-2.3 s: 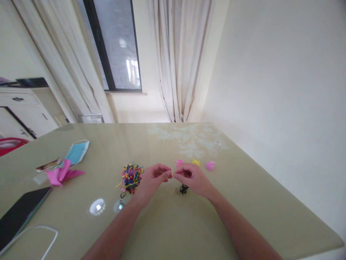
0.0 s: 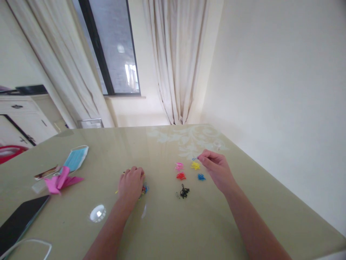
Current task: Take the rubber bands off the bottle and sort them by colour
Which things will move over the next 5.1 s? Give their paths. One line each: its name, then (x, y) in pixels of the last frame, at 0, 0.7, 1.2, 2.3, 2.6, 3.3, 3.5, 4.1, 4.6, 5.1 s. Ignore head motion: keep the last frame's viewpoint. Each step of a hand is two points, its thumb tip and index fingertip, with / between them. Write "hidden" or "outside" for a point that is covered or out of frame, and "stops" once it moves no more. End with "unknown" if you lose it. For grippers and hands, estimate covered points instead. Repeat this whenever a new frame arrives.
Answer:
blue rubber band: (195, 158) (201, 174) (203, 183) stops
yellow rubber band: hidden hidden (146, 170) (171, 177) (171, 176) (199, 159) (198, 159) (197, 162) hidden hidden
left hand: (142, 174)/(142, 176) (143, 171)/(144, 172) (145, 169)/(145, 171) (173, 176)/(173, 176) (175, 176)/(174, 176) (150, 176)/(151, 177) (149, 175)/(150, 177) (148, 171)/(151, 172) (158, 173)/(160, 173) (172, 179)/(173, 180)
right hand: (199, 157)/(199, 160) (203, 171)/(204, 175) (196, 164)/(196, 168) (171, 180)/(173, 178) (174, 179)/(173, 179) (198, 159)/(199, 161) (198, 157)/(199, 159) (199, 161)/(198, 165) (175, 175)/(173, 174) (174, 176)/(174, 178)

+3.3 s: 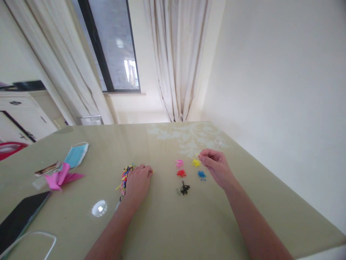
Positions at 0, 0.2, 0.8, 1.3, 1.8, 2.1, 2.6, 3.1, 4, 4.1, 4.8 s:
yellow rubber band: hidden hidden hidden hidden (173, 175) (193, 159) (196, 159) hidden hidden hidden hidden
red rubber band: hidden hidden hidden hidden hidden hidden hidden (170, 170) (183, 167) (183, 169) hidden
left hand: (150, 173)/(151, 174) (149, 172)/(150, 174) (149, 168)/(151, 170) (159, 170)/(161, 171) (173, 176)/(173, 177) (151, 173)/(151, 173) (151, 167)/(152, 169) (169, 170)/(168, 170) (142, 170)/(144, 172) (142, 170)/(144, 171) (165, 167)/(164, 166)
right hand: (199, 157)/(200, 158) (199, 154)/(200, 157) (200, 159)/(199, 163) (176, 172)/(174, 171) (174, 174)/(175, 176) (193, 158)/(194, 161) (198, 156)/(197, 159) (178, 166)/(179, 167) (185, 164)/(186, 168) (184, 166)/(186, 170) (174, 169)/(174, 169)

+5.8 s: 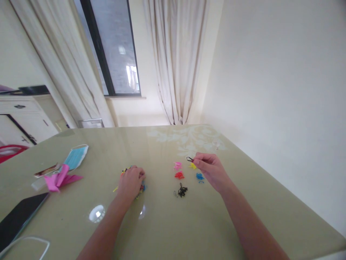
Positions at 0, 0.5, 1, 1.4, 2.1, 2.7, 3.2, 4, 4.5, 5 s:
black rubber band: (190, 159) (181, 184) (180, 185) hidden hidden hidden hidden hidden hidden hidden
pink rubber band: hidden hidden hidden hidden hidden hidden (169, 174) (174, 173) (179, 164) hidden
red rubber band: hidden hidden hidden hidden hidden hidden hidden hidden (152, 175) (164, 171)
left hand: (142, 176)/(143, 177) (140, 174)/(143, 172) (141, 174)/(143, 175) (143, 173)/(145, 173) (144, 169)/(148, 167) (147, 166)/(150, 166) (171, 177)/(170, 174) (169, 178)/(168, 176) (149, 175)/(151, 177) (162, 171)/(164, 172)
right hand: (193, 161)/(194, 165) (184, 182)/(186, 185) unknown

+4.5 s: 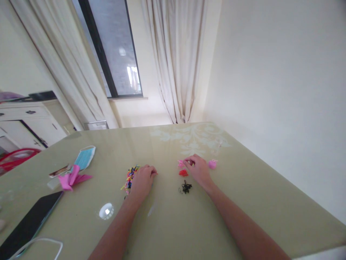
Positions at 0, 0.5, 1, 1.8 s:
red rubber band: (157, 173) (169, 169) (173, 169) (183, 164)
left hand: (154, 173)/(156, 175) (167, 169)/(168, 170) (168, 172)/(169, 169) (149, 170)/(151, 171)
right hand: (184, 161)/(184, 163) (176, 165)/(176, 166) (175, 168)/(176, 171) (185, 163)/(186, 168)

